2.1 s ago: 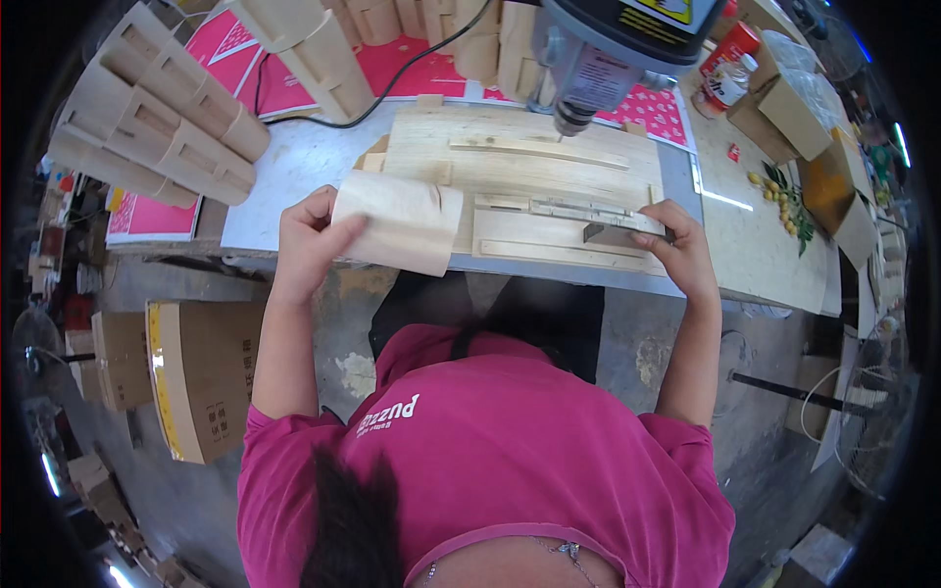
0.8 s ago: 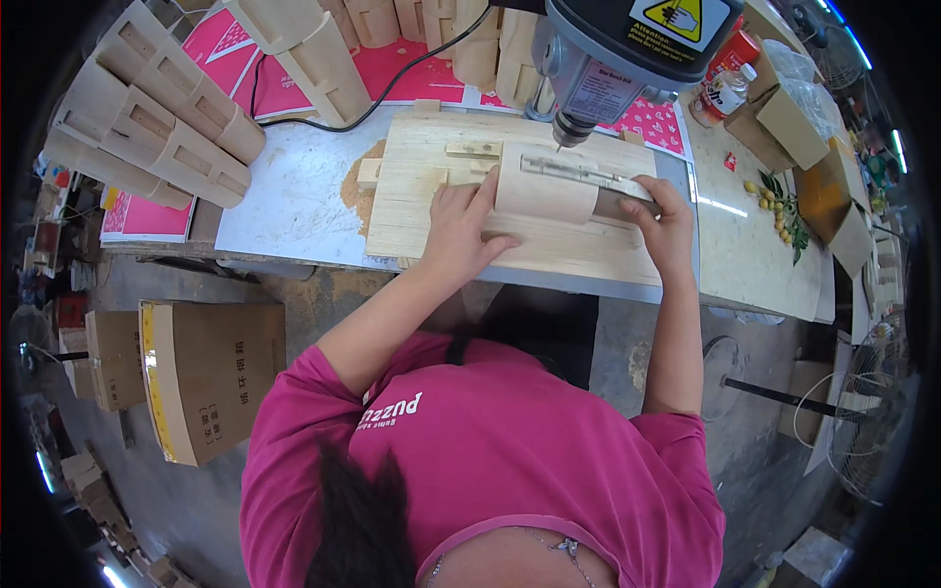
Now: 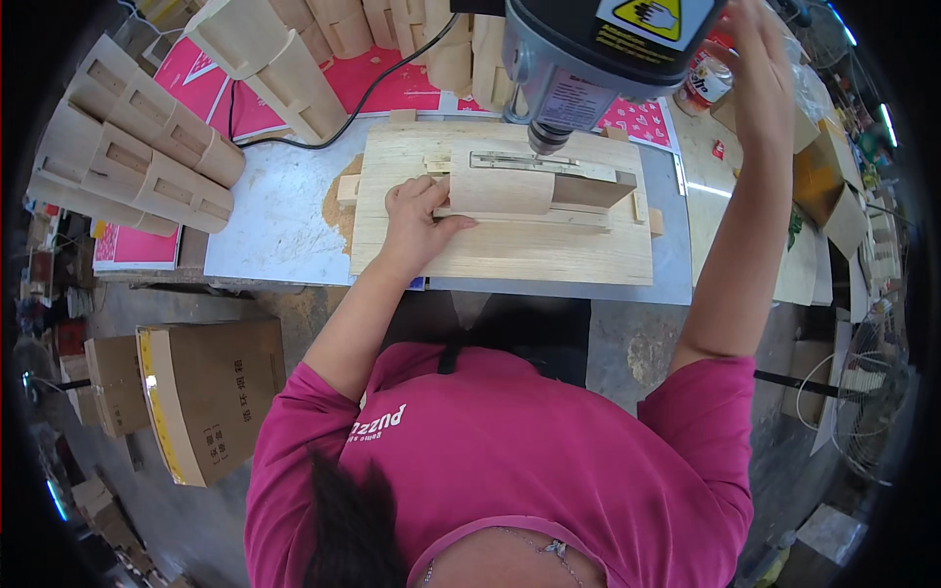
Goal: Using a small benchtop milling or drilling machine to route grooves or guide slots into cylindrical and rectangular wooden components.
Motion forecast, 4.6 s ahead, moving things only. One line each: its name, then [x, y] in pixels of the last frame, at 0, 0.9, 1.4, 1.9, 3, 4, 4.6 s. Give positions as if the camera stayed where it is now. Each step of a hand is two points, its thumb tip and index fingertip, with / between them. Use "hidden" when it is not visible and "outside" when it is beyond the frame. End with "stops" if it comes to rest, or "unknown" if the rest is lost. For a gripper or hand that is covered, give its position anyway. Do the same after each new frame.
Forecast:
slotted wooden cylinder: [501, 181] [500, 178] [537, 180] [536, 181] [543, 180] [269, 216] [255, 152]
wooden sliding jig with metal guide: [565, 194] [562, 193] [592, 195] [590, 196] [596, 199] [548, 237] [546, 232]
left hand: [466, 229]/[458, 185] [467, 227]/[456, 185] [500, 226]/[490, 182] [499, 226]/[489, 184] [522, 225]/[498, 186] [285, 244]/[234, 229] [271, 164]/[238, 183]
right hand: outside [624, 184]/[620, 171] outside [654, 178]/[644, 167] [652, 162]/[648, 139] [609, 249]/[617, 234] [610, 252]/[619, 238]

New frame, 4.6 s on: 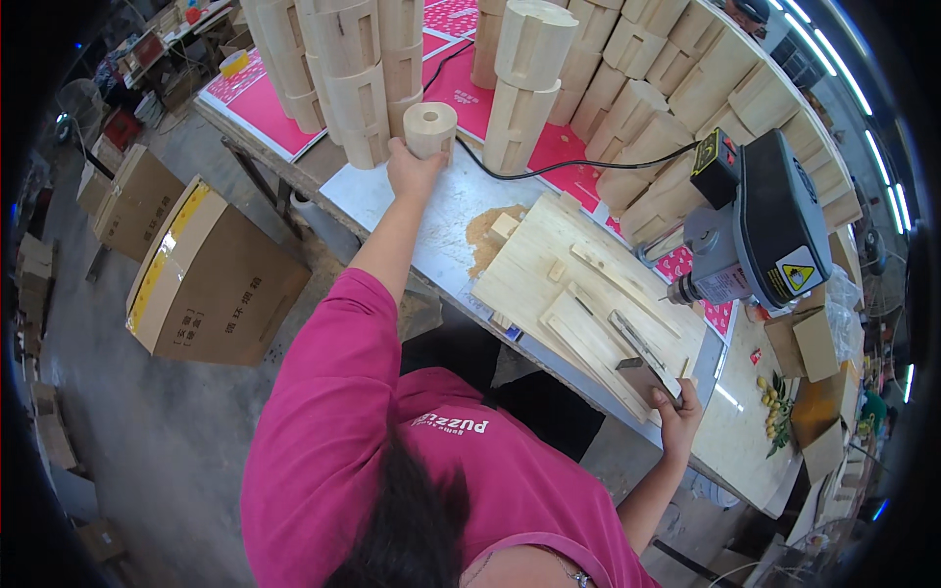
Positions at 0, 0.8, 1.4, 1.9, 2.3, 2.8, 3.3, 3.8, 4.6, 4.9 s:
slotted wooden cylinder: [535, 44] [535, 44] [544, 51] [545, 309] [555, 317] [608, 332] [620, 293] stops
wooden sliding jig with metal guide: [617, 353] [614, 350] [613, 355] [620, 362] [621, 366] [637, 368] [647, 327] stops
left hand: [446, 154]/[406, 143] [528, 66]/[475, 23] [562, 98]/[512, 28] [510, 318]/[570, 274] [524, 327]/[581, 289] [557, 350]/[573, 297] [573, 313]/[587, 277] stops
right hand: [655, 391]/[665, 385] [651, 391]/[660, 386] [644, 389]/[654, 381] [647, 385]/[657, 375] [646, 386]/[655, 376] [651, 384]/[677, 367] [662, 341]/[689, 339] [819, 285]/[829, 267] [724, 350]/[724, 334] [706, 344]/[712, 327]

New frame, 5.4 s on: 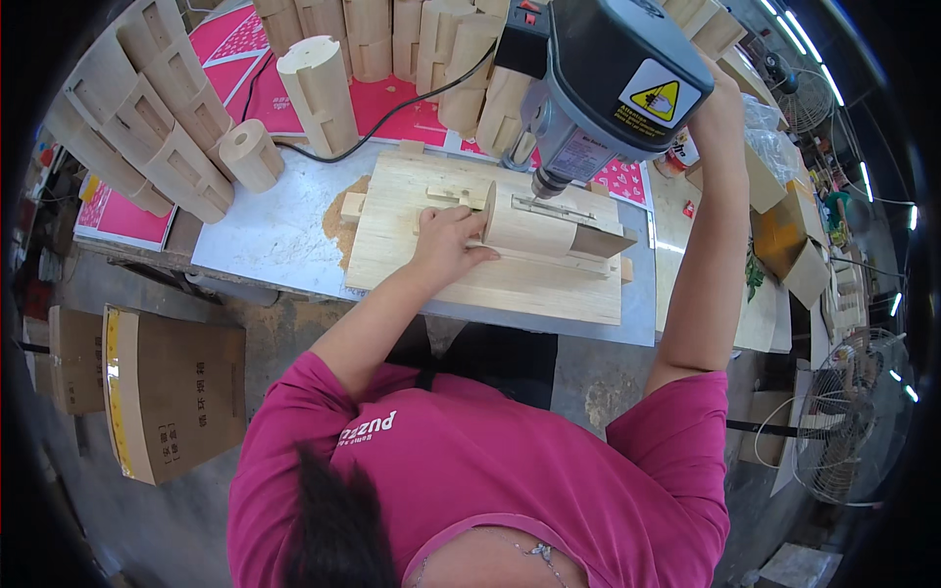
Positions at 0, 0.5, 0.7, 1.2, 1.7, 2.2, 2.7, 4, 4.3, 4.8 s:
slotted wooden cylinder: [532, 220] [530, 219] [530, 219] [528, 220] [532, 222] [429, 256] [421, 264] [511, 216] [501, 213] [503, 213]
wooden sliding jig with metal guide: [581, 241] [576, 239] [577, 238] [577, 239] [580, 243] [548, 276] [525, 278] [556, 234] stops
drill press feed lever: [636, 178] [646, 174] [634, 186] [661, 172] hidden hidden hidden hidden hidden hidden
left hand: [493, 258]/[491, 222] [492, 256]/[490, 221] [493, 257]/[491, 221] [491, 257]/[488, 220] [499, 256]/[494, 222] [398, 287]/[390, 261] [394, 237]/[385, 263] [469, 254]/[465, 211] [455, 254]/[454, 213] [457, 253]/[458, 213]
right hand: [684, 55]/[685, 51] [668, 198]/[654, 205] [626, 228]/[616, 218] [687, 175]/[671, 175] [650, 153]/[645, 137] [595, 276]/[599, 260] [576, 284]/[578, 265] [576, 233]/[587, 211] [609, 201]/[632, 170] [703, 86]/[703, 88]

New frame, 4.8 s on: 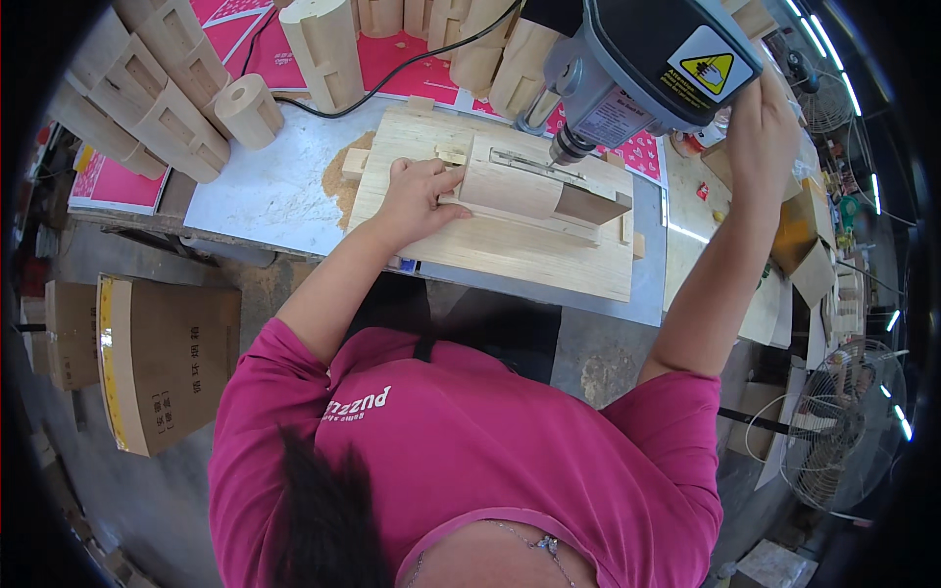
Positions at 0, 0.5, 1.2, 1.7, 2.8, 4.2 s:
slotted wooden cylinder: [513, 178] [510, 177] [545, 187] [539, 186] [542, 187] [477, 232]
wooden sliding jig with metal guide: [565, 203] [564, 202] [593, 211] [587, 208] [592, 213] [540, 249]
drill press feed lever: hidden [641, 173] [664, 156] [682, 142] hidden hidden
left hand: [462, 217]/[466, 175] [463, 215]/[465, 177] [494, 221]/[496, 183] [493, 222]/[492, 182] [494, 225]/[497, 184] [449, 205]/[440, 221]
right hand: [736, 69]/[734, 70] [654, 201]/[648, 179] [749, 62]/[734, 65] [721, 146]/[704, 155] [728, 39]/[712, 44] [589, 252]/[594, 231]

